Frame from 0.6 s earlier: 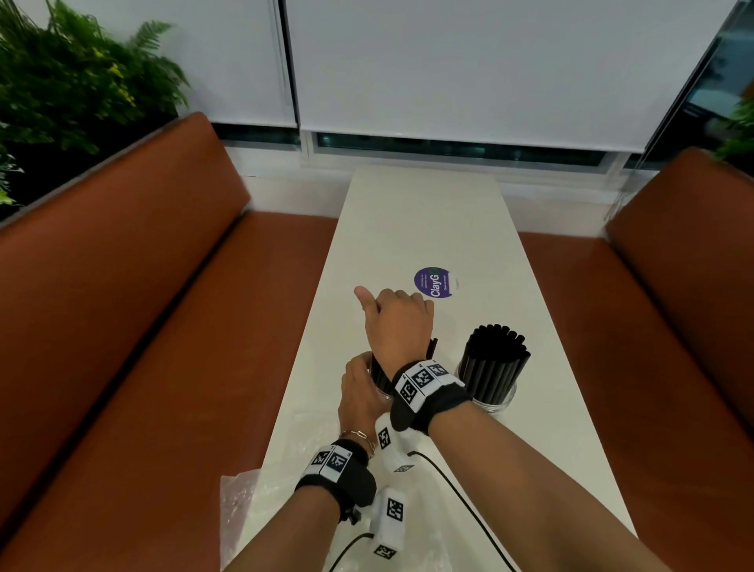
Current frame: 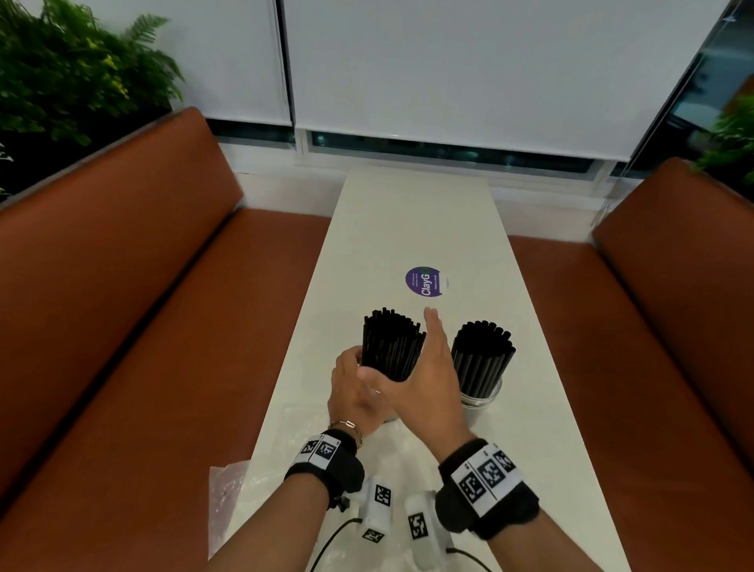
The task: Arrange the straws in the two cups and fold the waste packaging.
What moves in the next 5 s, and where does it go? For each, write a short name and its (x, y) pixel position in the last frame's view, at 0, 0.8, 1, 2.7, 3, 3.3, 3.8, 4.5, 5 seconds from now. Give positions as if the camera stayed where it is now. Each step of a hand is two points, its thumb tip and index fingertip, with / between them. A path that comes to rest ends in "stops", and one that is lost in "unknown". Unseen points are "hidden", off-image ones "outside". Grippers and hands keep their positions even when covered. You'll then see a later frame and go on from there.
clear plastic bag: (226, 505) (226, 505) hidden outside outside (272, 531) (290, 534) outside outside
clear plastic bag: (295, 448) (295, 448) (295, 448) (295, 448) hidden hidden hidden (287, 571) outside
left hand: (403, 393)/(371, 357) (409, 414)/(346, 348) (300, 431)/(247, 404) outside outside (266, 522)/(273, 510) (298, 531)/(247, 502) outside/(293, 555) outside
right hand: (363, 368)/(430, 307) (427, 503)/(450, 455) (407, 508)/(439, 471) (422, 570)/outside (358, 447)/(350, 444) (306, 501)/(350, 477) (298, 542)/(319, 516) (339, 555)/(334, 559) (420, 548)/(367, 552)

